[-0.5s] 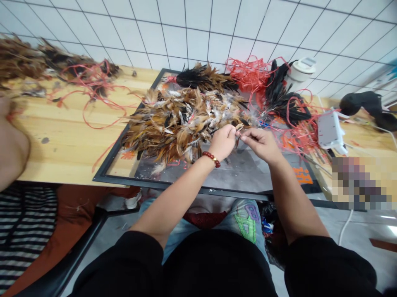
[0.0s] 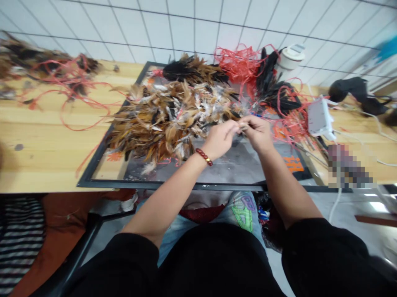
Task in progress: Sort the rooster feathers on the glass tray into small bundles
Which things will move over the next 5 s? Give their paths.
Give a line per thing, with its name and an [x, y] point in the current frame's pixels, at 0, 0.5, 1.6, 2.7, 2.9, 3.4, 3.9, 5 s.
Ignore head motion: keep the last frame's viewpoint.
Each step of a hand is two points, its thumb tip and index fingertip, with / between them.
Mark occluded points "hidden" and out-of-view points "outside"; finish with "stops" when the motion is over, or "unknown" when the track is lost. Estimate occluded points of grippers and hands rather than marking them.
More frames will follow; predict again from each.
small bundle of brown feathers: [238, 128] [232, 132] [227, 138] [228, 142] [229, 143] [233, 149] [232, 153] [225, 140]
left hand: [236, 128]/[237, 135] [228, 134]/[230, 138] [231, 120]/[228, 124] [235, 129]/[232, 134] [239, 135]/[235, 139] [241, 144]/[238, 147] [246, 143]/[239, 150] [233, 124]/[232, 129]
right hand: [238, 122]/[236, 128] [235, 125]/[232, 130] [227, 132]/[227, 125] [237, 120]/[239, 124] [235, 126]/[237, 129] [231, 136]/[235, 136] [232, 136]/[233, 136] [234, 125]/[236, 128]

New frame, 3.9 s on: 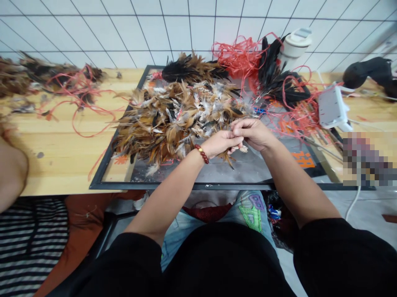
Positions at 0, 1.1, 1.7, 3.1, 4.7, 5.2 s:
small bundle of brown feathers: [234, 150] [226, 137] [225, 138] [231, 133] [226, 132] [233, 132]
left hand: [249, 139]/[242, 147] [234, 120]/[234, 126] [238, 122]/[232, 127] [229, 123]/[232, 127] [222, 111]/[225, 124] [230, 119]/[224, 131]
right hand: [232, 133]/[235, 132] [234, 122]/[237, 124] [234, 124]/[237, 126] [233, 125]/[235, 126] [233, 118]/[238, 122] [251, 103]/[250, 111]

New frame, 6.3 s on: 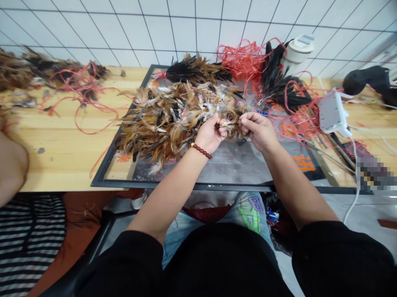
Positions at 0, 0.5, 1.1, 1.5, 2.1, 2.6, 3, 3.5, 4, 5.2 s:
small bundle of brown feathers: [231, 127] [235, 131] [241, 129] [238, 132] [236, 130] [238, 127] [231, 125] [234, 129] [235, 124] [239, 102]
left hand: [218, 104]/[218, 122] [235, 112]/[229, 128] [243, 133]/[238, 137] [241, 122]/[236, 128] [239, 123]/[234, 126] [240, 127]/[233, 122] [230, 125]/[228, 121] [232, 126]/[233, 123] [225, 123]/[219, 120] [236, 118]/[232, 116]
right hand: [241, 117]/[242, 121] [239, 121]/[241, 125] [244, 115]/[243, 120] [238, 123]/[236, 122] [236, 123]/[239, 128] [239, 123]/[235, 120] [234, 121]/[232, 121] [234, 125]/[235, 127] [248, 111]/[251, 114] [236, 122]/[240, 129]

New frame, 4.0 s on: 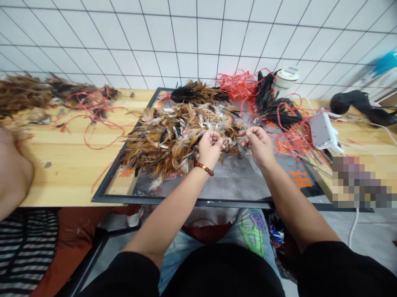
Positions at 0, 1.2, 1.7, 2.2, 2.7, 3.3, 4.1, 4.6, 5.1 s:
small bundle of brown feathers: [233, 142] [236, 124] [278, 104] [278, 110] stops
left hand: [224, 140]/[218, 137] [234, 136]/[230, 134] [239, 149]/[245, 141] [232, 142]/[238, 138] [233, 143]/[234, 150] [231, 137]/[230, 139] [234, 144]/[236, 146] stops
right hand: [244, 131]/[247, 133] [234, 140]/[238, 146] [262, 117]/[265, 117] [245, 142]/[246, 143] [241, 138]/[234, 139] [244, 144]/[236, 146] [235, 139]/[238, 140] [238, 135]/[237, 141] [239, 133]/[242, 136]

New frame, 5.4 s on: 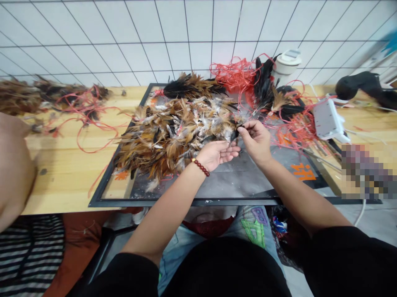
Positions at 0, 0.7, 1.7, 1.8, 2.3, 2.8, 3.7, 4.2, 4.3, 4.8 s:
small bunch of brown and dark feathers: [228, 134] [227, 131] [232, 136] [232, 135] [223, 131] [218, 131] [218, 130] [225, 133] [226, 134] [220, 129]
left hand: [231, 144]/[235, 145] [220, 127]/[233, 142] [235, 140]/[237, 149] [234, 139]/[240, 147] [228, 132]/[227, 134] [223, 128]/[221, 131] [223, 130]/[222, 134] [234, 139]/[231, 143] [235, 139]/[230, 145] [225, 131]/[222, 136]
right hand: [238, 127]/[242, 129] [239, 129]/[242, 131] [234, 137]/[230, 139] [235, 135]/[232, 137] [238, 141]/[238, 140] [236, 155]/[239, 155] [237, 136]/[238, 135] [232, 137]/[233, 136] [231, 136]/[234, 137] [235, 131]/[239, 131]

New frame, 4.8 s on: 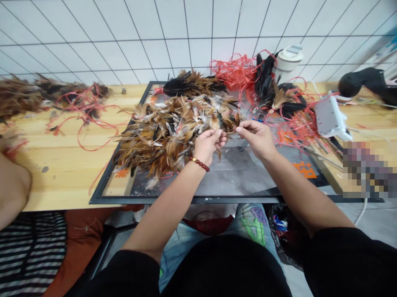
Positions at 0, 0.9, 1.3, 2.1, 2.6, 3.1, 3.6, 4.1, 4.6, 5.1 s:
small bunch of brown and dark feathers: [220, 127] [227, 131] [202, 120] [224, 129] [216, 125] [217, 126] [226, 134] [222, 131] [211, 126] [223, 125]
left hand: [225, 129]/[222, 134] [235, 138]/[236, 141] [205, 114]/[206, 118] [233, 135]/[230, 140] [222, 127]/[220, 131] [224, 129]/[223, 133] [236, 139]/[233, 145] [227, 133]/[226, 136] [218, 124]/[216, 130] [231, 133]/[228, 138]
right hand: [235, 128]/[239, 129] [233, 129]/[238, 131] [225, 143]/[224, 144] [240, 132]/[243, 135] [233, 141]/[235, 138] [237, 132]/[239, 135] [229, 135]/[232, 136] [225, 140]/[229, 139] [247, 119]/[247, 125] [228, 140]/[227, 140]

